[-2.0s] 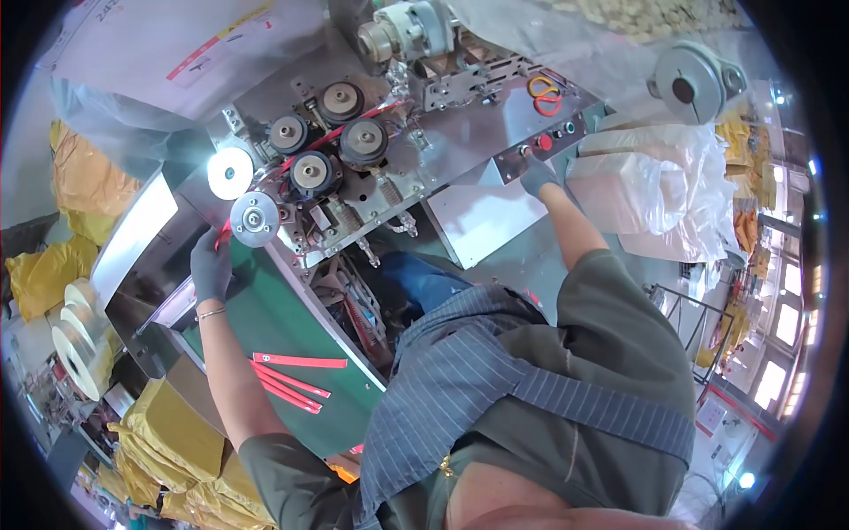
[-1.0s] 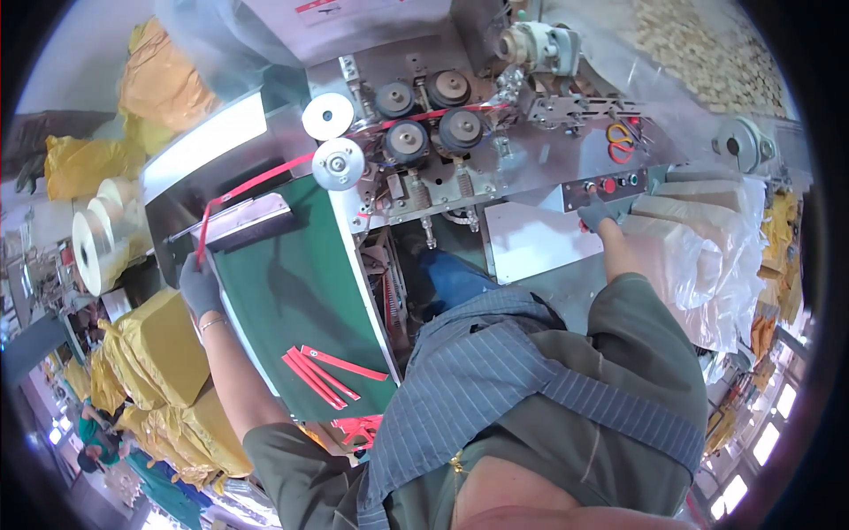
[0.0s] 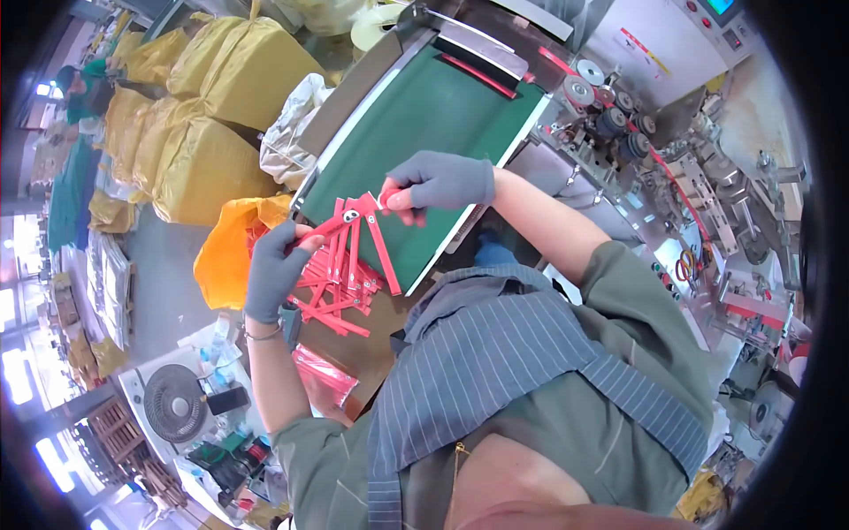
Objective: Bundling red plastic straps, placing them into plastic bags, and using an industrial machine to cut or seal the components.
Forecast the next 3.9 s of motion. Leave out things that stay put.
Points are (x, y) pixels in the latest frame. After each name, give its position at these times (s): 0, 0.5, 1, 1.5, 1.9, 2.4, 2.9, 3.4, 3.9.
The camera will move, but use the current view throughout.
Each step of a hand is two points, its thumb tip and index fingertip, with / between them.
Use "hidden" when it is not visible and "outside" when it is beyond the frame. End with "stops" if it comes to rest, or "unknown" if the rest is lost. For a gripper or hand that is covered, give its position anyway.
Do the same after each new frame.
long red plastic strap: (348, 215) (380, 265) (347, 367) (325, 338) hidden hidden hidden hidden hidden
red plastic strap: (383, 254) (480, 203) hidden hidden hidden hidden hidden hidden hidden
small bunch of red straps: hidden hidden hidden hidden hidden hidden (307, 299) (298, 275) hidden
left hand: (312, 240)/(312, 240) (384, 267)/(395, 261) (361, 360)/(363, 355) (333, 346)/(329, 349) (323, 314)/(307, 303) (335, 327)/(320, 324) (359, 341)/(338, 341) (339, 335)/(334, 335) (353, 335)/(345, 341)
right hand: (394, 206)/(392, 213) (421, 151)/(417, 155) (393, 305)/(395, 301) (385, 307)/(394, 282) (392, 294)/(386, 276) (363, 300)/(356, 286) (309, 280)/(301, 280) (329, 277)/(328, 268) (316, 299)/(322, 287)

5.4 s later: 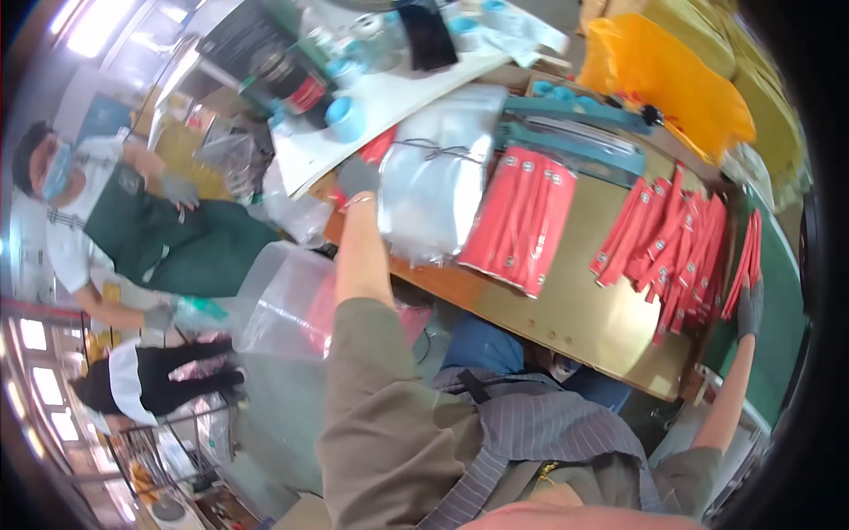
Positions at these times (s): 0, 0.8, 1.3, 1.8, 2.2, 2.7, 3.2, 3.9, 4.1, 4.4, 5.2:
few spare red straps: (377, 148) (395, 144) (367, 149) (585, 205) hidden hidden hidden hidden hidden hidden hidden
bundle of red straps: (670, 245) (679, 251) (670, 242) (663, 243) (626, 260) (626, 279) (626, 291) (568, 364) (537, 367) (516, 370) (558, 368)
left hand: (367, 156)/(352, 151) (386, 164)/(375, 149) (359, 175)/(349, 154) (571, 226)/(556, 208) (658, 214)/(652, 229) (639, 290)/(635, 253) (626, 342)/(644, 264) (567, 347)/(580, 321) (562, 304)/(575, 259) (647, 483)/(685, 467) (407, 174)/(412, 178)
right hand: (748, 279)/(759, 269) (704, 267)/(725, 253) (691, 248)/(713, 234) (724, 239)/(716, 269) (654, 231)/(656, 236) (646, 287)/(645, 260) (621, 316)/(660, 236) (585, 309)/(564, 295) (576, 291)/(564, 279) (612, 349)/(608, 338) (592, 298)/(573, 268)

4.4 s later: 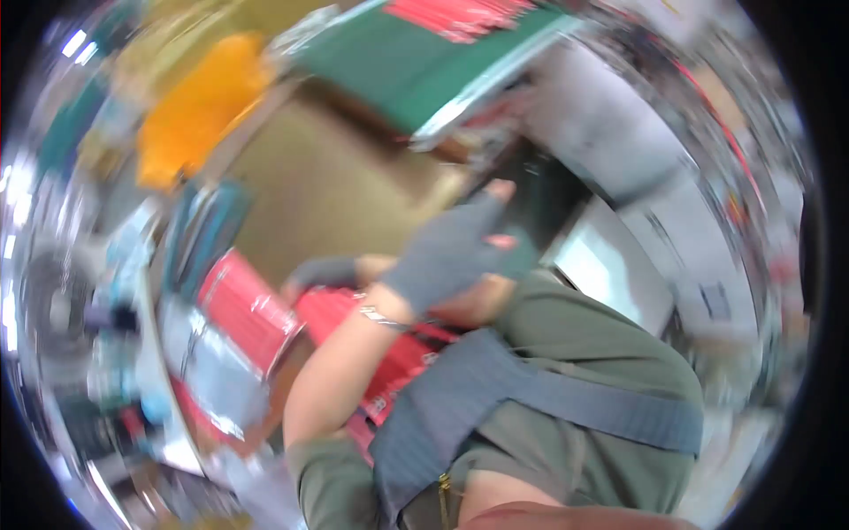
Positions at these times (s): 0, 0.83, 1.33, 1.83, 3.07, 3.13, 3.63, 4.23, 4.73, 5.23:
bundle of red straps: (378, 347) (366, 319) (385, 318) (382, 318) (252, 268) (243, 273) (263, 259) (261, 266) (262, 294) (249, 427)
small clear plastic bag: hidden (220, 352) (272, 311) (350, 294) (249, 262) (240, 266) (256, 253) (258, 263) (256, 290) (243, 426)
teal heat sealer arm: (182, 232) (182, 232) (182, 232) (182, 232) (182, 232) (182, 232) (176, 225) (197, 222) (184, 220) (184, 220)
packet of red straps: (249, 311) (249, 311) (249, 311) (249, 311) (249, 311) (249, 311) (249, 311) (249, 311) (285, 317) (243, 424)
left hand: (507, 241)/(505, 182) (195, 376)/(202, 372) (220, 306)/(236, 309) (365, 349)/(372, 361) (201, 232)/(199, 216) (194, 237)/(182, 219) (239, 252)/(237, 248) (240, 278)/(222, 293) (235, 301)/(239, 295) (279, 494)/(260, 502)
right hand: (357, 261)/(352, 260) (296, 277)/(282, 280) (313, 259)/(291, 265) (389, 309)/(369, 302) (228, 202)/(239, 177) (222, 210)/(239, 193) (174, 176)/(180, 164) (220, 162)/(226, 159) (267, 292)/(270, 267) (269, 424)/(224, 390)

